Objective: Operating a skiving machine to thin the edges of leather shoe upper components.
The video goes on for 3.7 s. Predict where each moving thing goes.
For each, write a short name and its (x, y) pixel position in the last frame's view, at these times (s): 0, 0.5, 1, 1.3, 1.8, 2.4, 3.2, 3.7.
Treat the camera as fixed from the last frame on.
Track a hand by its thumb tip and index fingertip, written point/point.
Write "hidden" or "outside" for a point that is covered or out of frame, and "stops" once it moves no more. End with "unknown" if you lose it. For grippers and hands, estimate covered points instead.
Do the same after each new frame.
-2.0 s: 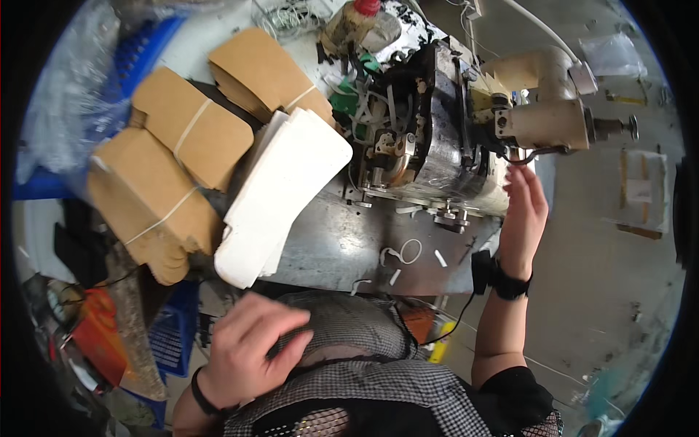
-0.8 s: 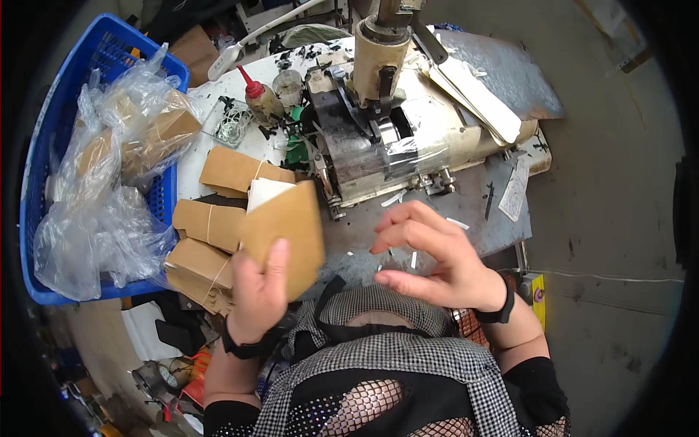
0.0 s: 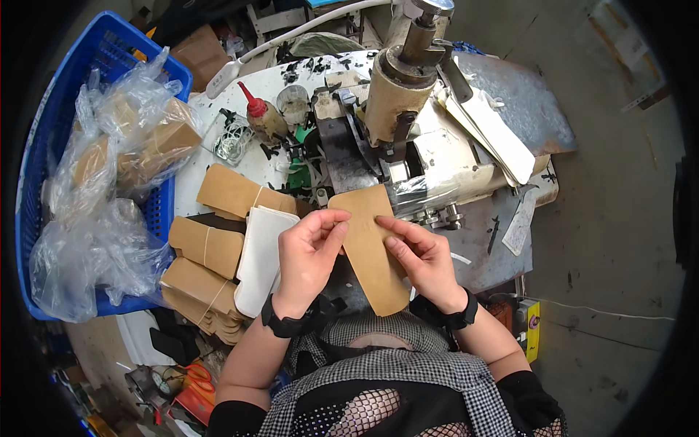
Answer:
tan leather piece with white backing: (371, 249) (367, 246) (375, 242) (372, 244) (410, 210) (380, 269) (340, 225) (425, 191)
left hand: (344, 227)/(344, 214) (341, 223)/(344, 213) (348, 219)/(351, 211) (347, 214)/(351, 206) (408, 259)/(402, 214) (379, 241)/(406, 236) (331, 249)/(327, 200) (341, 206)/(344, 202)
right hand: (389, 242)/(381, 220) (385, 239)/(376, 217) (403, 227)/(392, 212) (396, 230)/(386, 215) (419, 260)/(412, 242) (406, 242)/(405, 218) (406, 243)/(397, 221) (477, 196)/(478, 187)

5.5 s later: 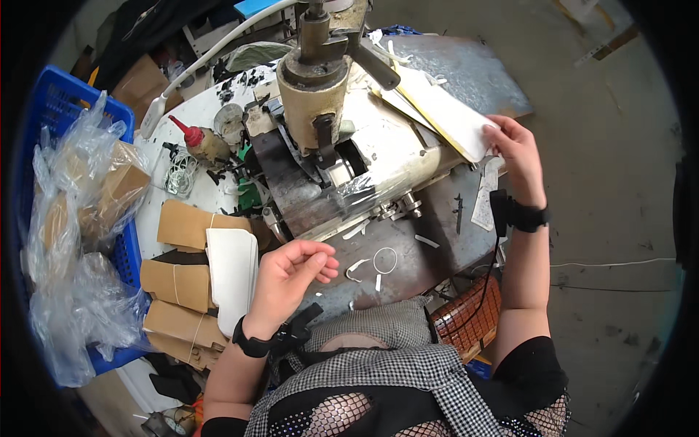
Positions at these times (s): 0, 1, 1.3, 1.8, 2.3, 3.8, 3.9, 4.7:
tan leather piece with white backing: (446, 113) (437, 106) (439, 104) (462, 92) (469, 95) stops
right hand: (486, 127)/(484, 120) (455, 125)/(466, 100) (460, 116)/(471, 95) (478, 98)/(483, 91) (451, 149)/(467, 115) (483, 165)/(481, 173) (483, 165)/(481, 173) (414, 193)/(404, 202)

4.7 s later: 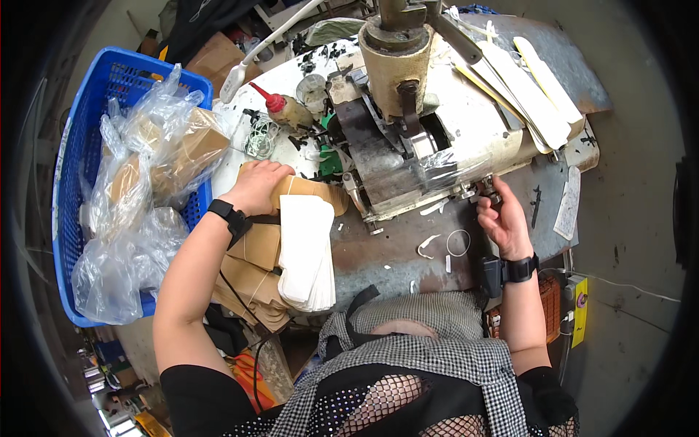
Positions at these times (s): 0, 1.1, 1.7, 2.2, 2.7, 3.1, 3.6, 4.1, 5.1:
banded bundle of tan leather pieces: (286, 188) (289, 186) (270, 176) (236, 187) stops
left hand: (279, 207)/(291, 176) (272, 207)/(283, 176) (252, 195)/(257, 166) (308, 146)/(310, 152) (314, 140)/(315, 146) stops
right hand: (496, 178)/(486, 186) (480, 195)/(499, 185) (490, 187)/(490, 200) (507, 182)/(496, 187) (459, 204)/(472, 186) (451, 197)/(466, 196) (451, 193)/(464, 193) (465, 186)/(456, 198) (459, 204)/(473, 195)

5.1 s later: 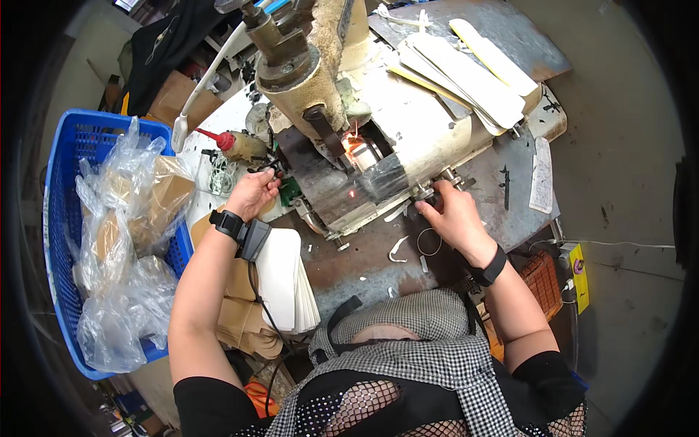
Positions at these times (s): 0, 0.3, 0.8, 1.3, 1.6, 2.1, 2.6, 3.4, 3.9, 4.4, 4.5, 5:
right hand: (421, 204)/(435, 191) (411, 195)/(424, 189) (409, 195)/(424, 192) (408, 196)/(424, 193) (409, 196)/(424, 190) (412, 190)/(412, 192) (413, 196)/(425, 183) (412, 196)/(428, 187) (413, 192)/(427, 188) (412, 191)/(427, 186) (414, 191)/(428, 187) (414, 195)/(430, 191)

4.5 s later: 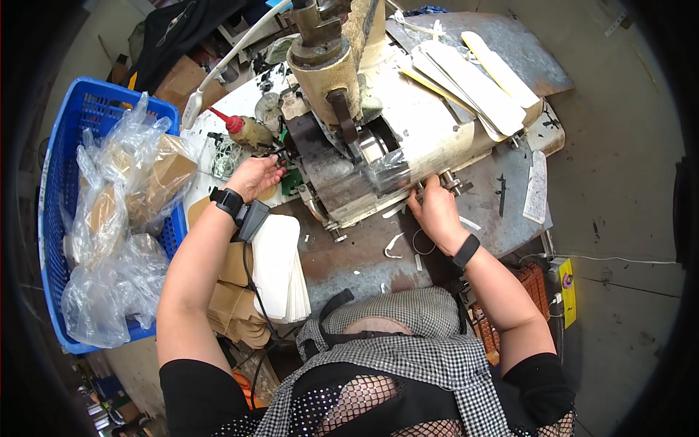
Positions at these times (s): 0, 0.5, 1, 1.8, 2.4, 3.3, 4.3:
small metal adjustment knob: (419, 190) (420, 192) (418, 199) (416, 205) (416, 202) (424, 198) (425, 192)
left hand: (276, 156)/(278, 161) (280, 167)/(279, 172) (320, 166)/(333, 157) (313, 192)/(330, 182) (319, 190)/(338, 178) (270, 106)/(270, 102) (262, 242)/(270, 239)
right hand: (413, 191)/(427, 188) (413, 195)/(428, 192) (412, 201)/(426, 198) (409, 205)/(424, 200) (408, 205)/(423, 197) (417, 200)/(431, 193) (413, 189)/(422, 186)

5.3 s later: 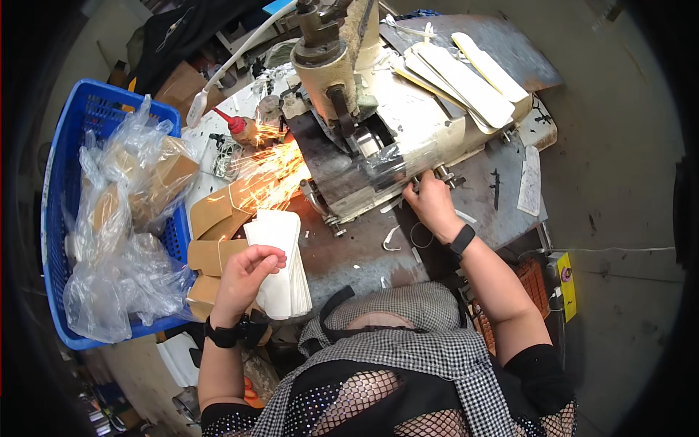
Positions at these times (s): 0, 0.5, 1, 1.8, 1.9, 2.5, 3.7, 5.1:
left hand: (275, 259)/(283, 255) (284, 264)/(286, 266) outside/(463, 426) outside outside (349, 436)/(382, 424) (281, 308)/(261, 320) (309, 292)/(286, 309)

